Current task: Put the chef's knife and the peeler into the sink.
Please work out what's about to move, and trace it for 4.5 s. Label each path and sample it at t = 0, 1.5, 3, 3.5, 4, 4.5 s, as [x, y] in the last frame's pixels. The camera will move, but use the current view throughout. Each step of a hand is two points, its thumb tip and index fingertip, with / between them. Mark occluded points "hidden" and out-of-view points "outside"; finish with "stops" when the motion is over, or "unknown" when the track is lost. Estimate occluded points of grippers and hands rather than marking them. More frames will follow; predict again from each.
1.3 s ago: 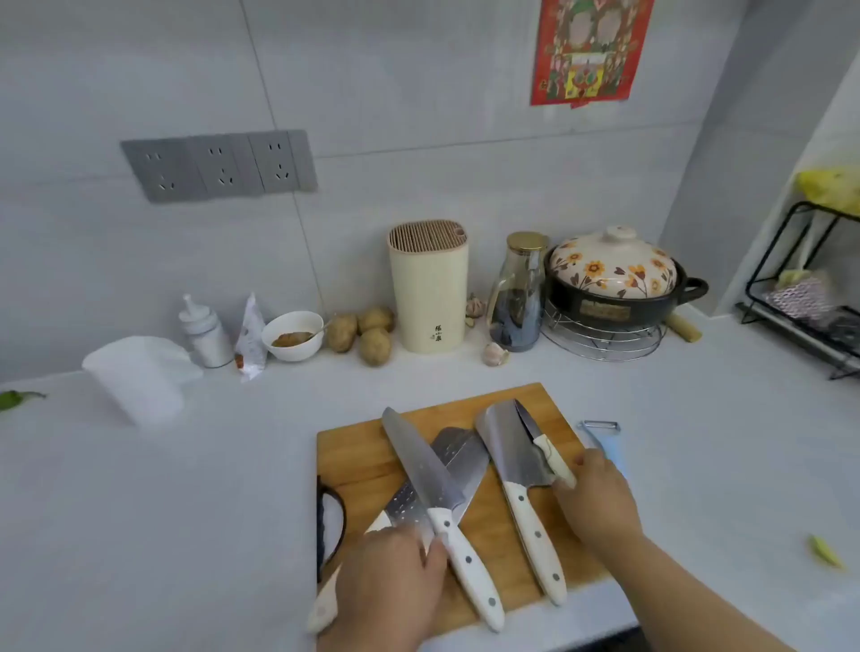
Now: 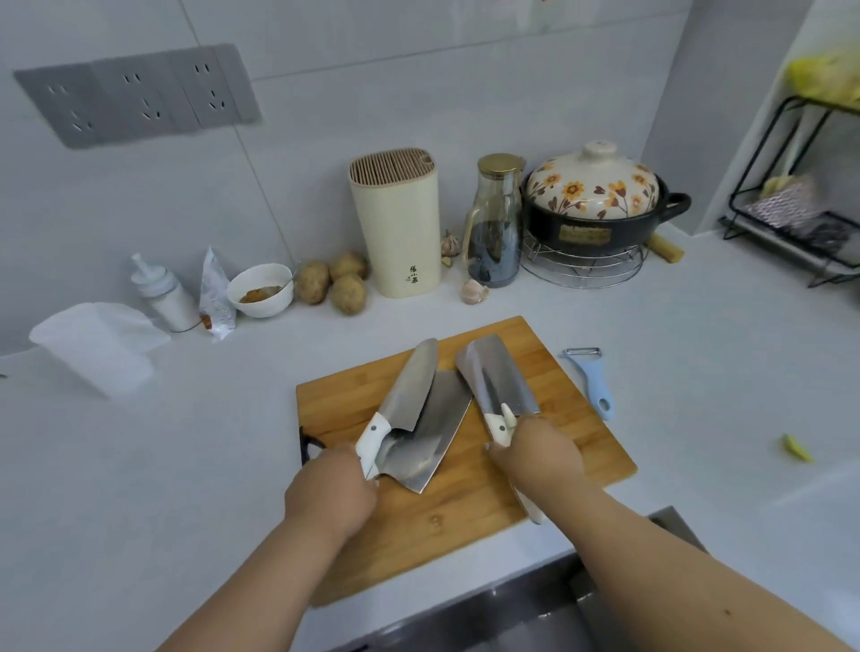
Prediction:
white-handled chef's knife: [388, 417] hidden outside outside stops
wide white-handled cleaver: [417, 450] hidden outside outside stops
rounded white-handled cleaver: [508, 401] hidden outside hidden hidden hidden
small white-handled paring knife: [494, 410] hidden outside outside stops
left hand: [373, 472]/[351, 457] outside outside outside [776, 452]/[783, 448] [548, 400]/[548, 399]

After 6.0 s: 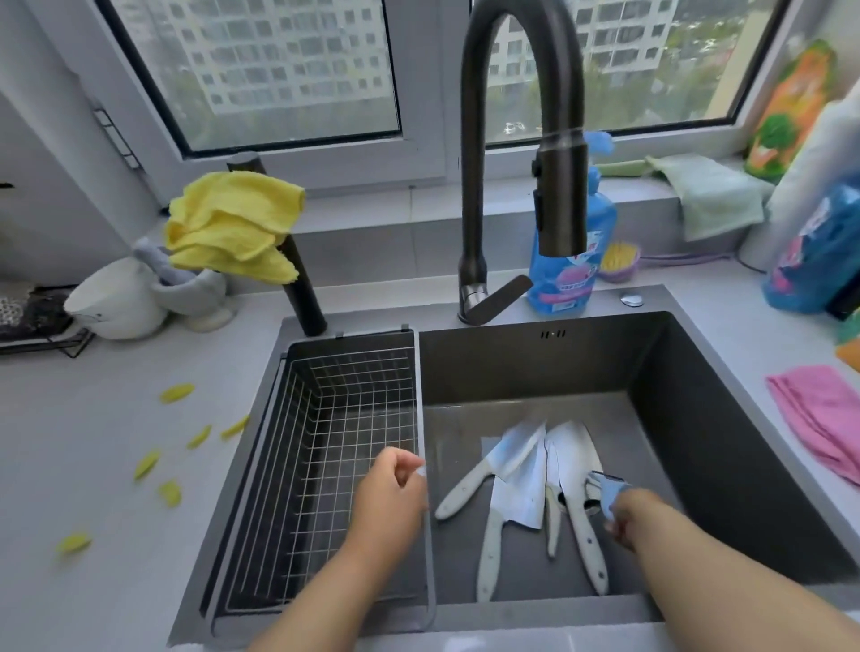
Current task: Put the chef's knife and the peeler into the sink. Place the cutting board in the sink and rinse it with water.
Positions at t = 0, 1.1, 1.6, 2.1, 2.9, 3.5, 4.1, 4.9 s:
wooden cutting board: outside outside outside outside [193, 576] [555, 466] [574, 471] [551, 483]
right hand: [627, 510]/[626, 499] outside outside outside [443, 400]/[474, 434] [696, 394]/[704, 444] [697, 416]/[691, 459] [660, 422]/[652, 463]

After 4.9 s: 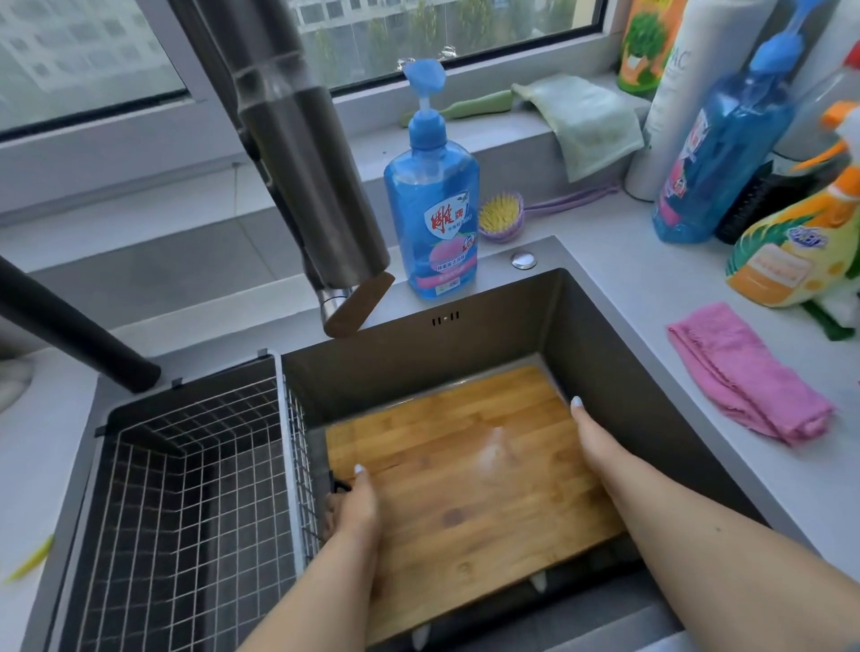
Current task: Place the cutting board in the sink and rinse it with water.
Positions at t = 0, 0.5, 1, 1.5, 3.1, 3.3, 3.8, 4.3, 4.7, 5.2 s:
wooden cutting board: [470, 491] [473, 496] [471, 512] [471, 512] [474, 513] [470, 506] [471, 521] [427, 541] [418, 548] [414, 550]
pull-out faucet spray head: [320, 188] [320, 188] [320, 188] [320, 188] [413, 373] [419, 381] [375, 404] [299, 347] [291, 349] [340, 363]
left hand: [353, 466]/[329, 497] [368, 469]/[366, 500] [356, 374]/[351, 366] [325, 422]/[327, 414] [356, 496]/[379, 499] [347, 489]/[371, 509] [347, 476]/[354, 519] [320, 501]/[334, 494] [320, 507]/[336, 495] [321, 508]/[339, 503]
right hand: [572, 392]/[573, 427] [558, 408]/[582, 440] [424, 295]/[425, 281] [376, 284]/[374, 288] [368, 382]/[364, 328] [385, 323]/[368, 321] [333, 380]/[346, 361] [273, 335]/[284, 297] [271, 332]/[284, 296] [308, 346]/[327, 321]

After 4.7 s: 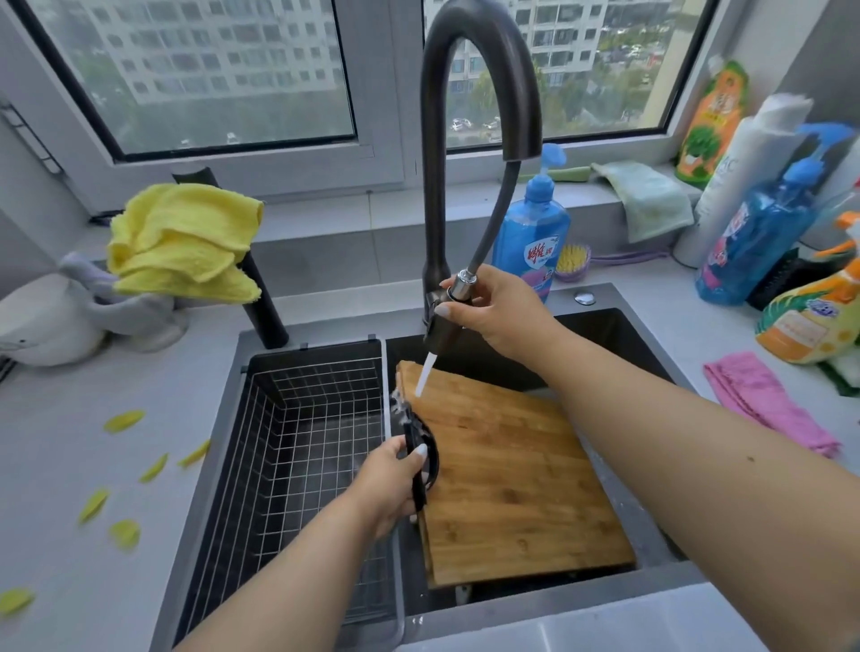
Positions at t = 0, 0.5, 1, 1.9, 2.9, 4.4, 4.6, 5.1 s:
pull-out faucet spray head: [446, 317] [481, 330] [474, 352] [506, 358] [457, 327] [500, 325] [473, 334] [480, 333]
left hand: [426, 445]/[436, 442] [427, 446]/[438, 447] [426, 447]/[437, 450] [427, 449]/[438, 449] [427, 448]/[435, 450] [428, 446]/[421, 467] stops
right hand: [439, 302]/[444, 283] [464, 315]/[474, 303] [457, 331]/[464, 321] [484, 345]/[493, 335] [444, 316]/[451, 299] [480, 316]/[494, 308] [460, 323]/[468, 315] [466, 325]/[475, 317]

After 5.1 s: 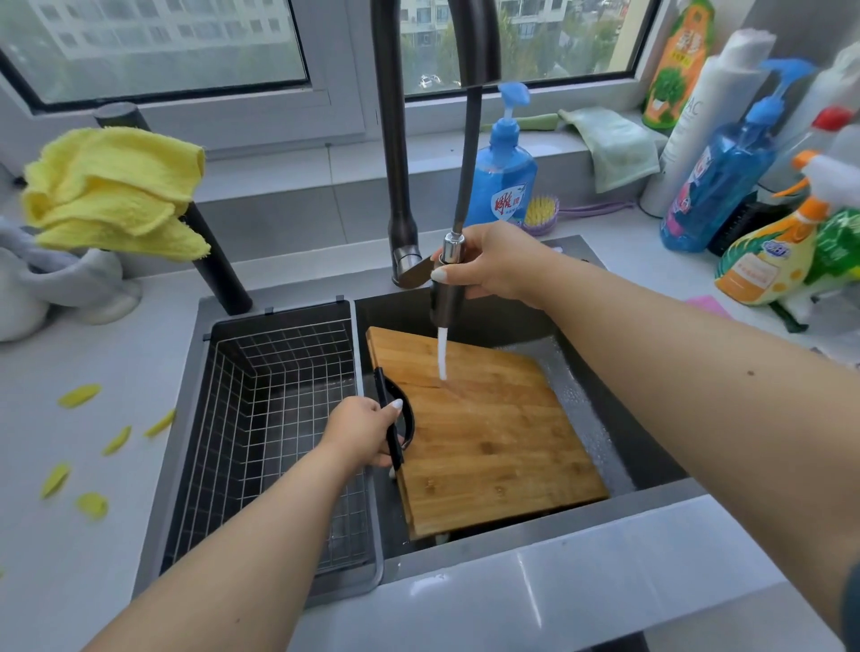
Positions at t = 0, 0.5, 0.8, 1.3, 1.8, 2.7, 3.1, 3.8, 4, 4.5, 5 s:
pull-out faucet spray head: [447, 285] [468, 304] [445, 311] [457, 281] [422, 275] [495, 267] [439, 299] [451, 325] [487, 312] [459, 313] [466, 269]
right hand: [431, 275]/[442, 268] [451, 291]/[454, 283] [432, 295]/[435, 288] [435, 270]/[450, 264] [411, 265]/[410, 248] [475, 261]/[485, 250] [427, 286]/[429, 276] [437, 307]/[435, 299] [465, 302]/[470, 292] [444, 301]/[444, 292] [448, 263]/[458, 255]

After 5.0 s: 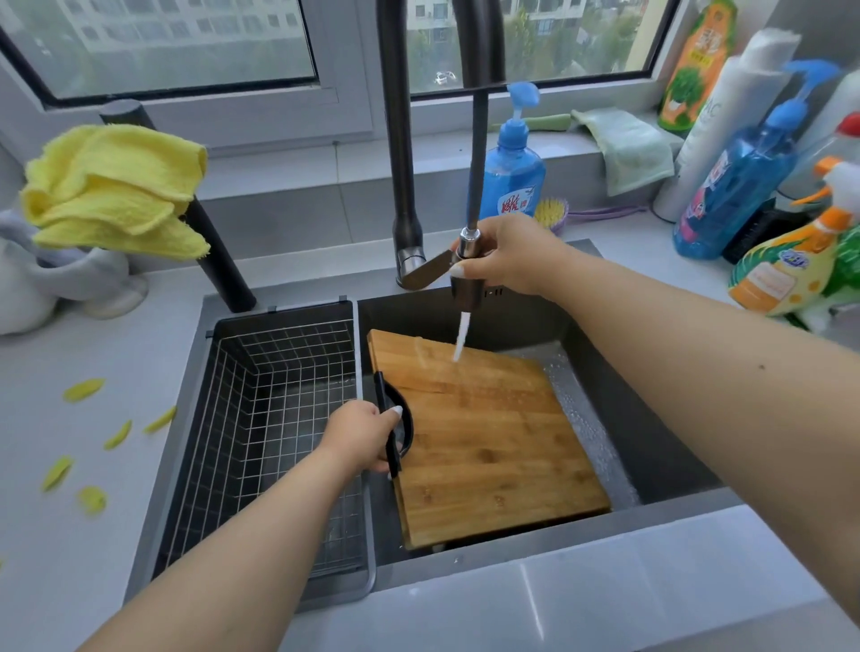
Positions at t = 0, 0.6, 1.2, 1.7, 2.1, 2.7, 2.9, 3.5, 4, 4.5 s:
wooden cutting board: [480, 440] [500, 414] [484, 383] [489, 394] [541, 376] [505, 401] [496, 404] [479, 413] [459, 439] [463, 434]
pull-out faucet spray head: [468, 274] [527, 267] [559, 249] [546, 215] [546, 247] [526, 263] [521, 267] [487, 277] [428, 278] [454, 267]
left hand: [398, 408]/[390, 430] [442, 379]/[420, 383] [459, 332]/[439, 330] [444, 355]/[449, 343] [551, 339]/[552, 334] [451, 342]/[471, 346] [431, 329]/[451, 333] [399, 300]/[411, 318] [334, 346]/[366, 368] [343, 349]/[377, 363]
right hand: [450, 268]/[460, 259] [502, 262]/[507, 237] [533, 246]/[541, 228] [530, 224]/[534, 208] [538, 236]/[526, 216] [515, 249]/[509, 227] [510, 253]/[503, 229] [480, 264]/[479, 248] [429, 261]/[423, 248] [445, 250]/[445, 237]

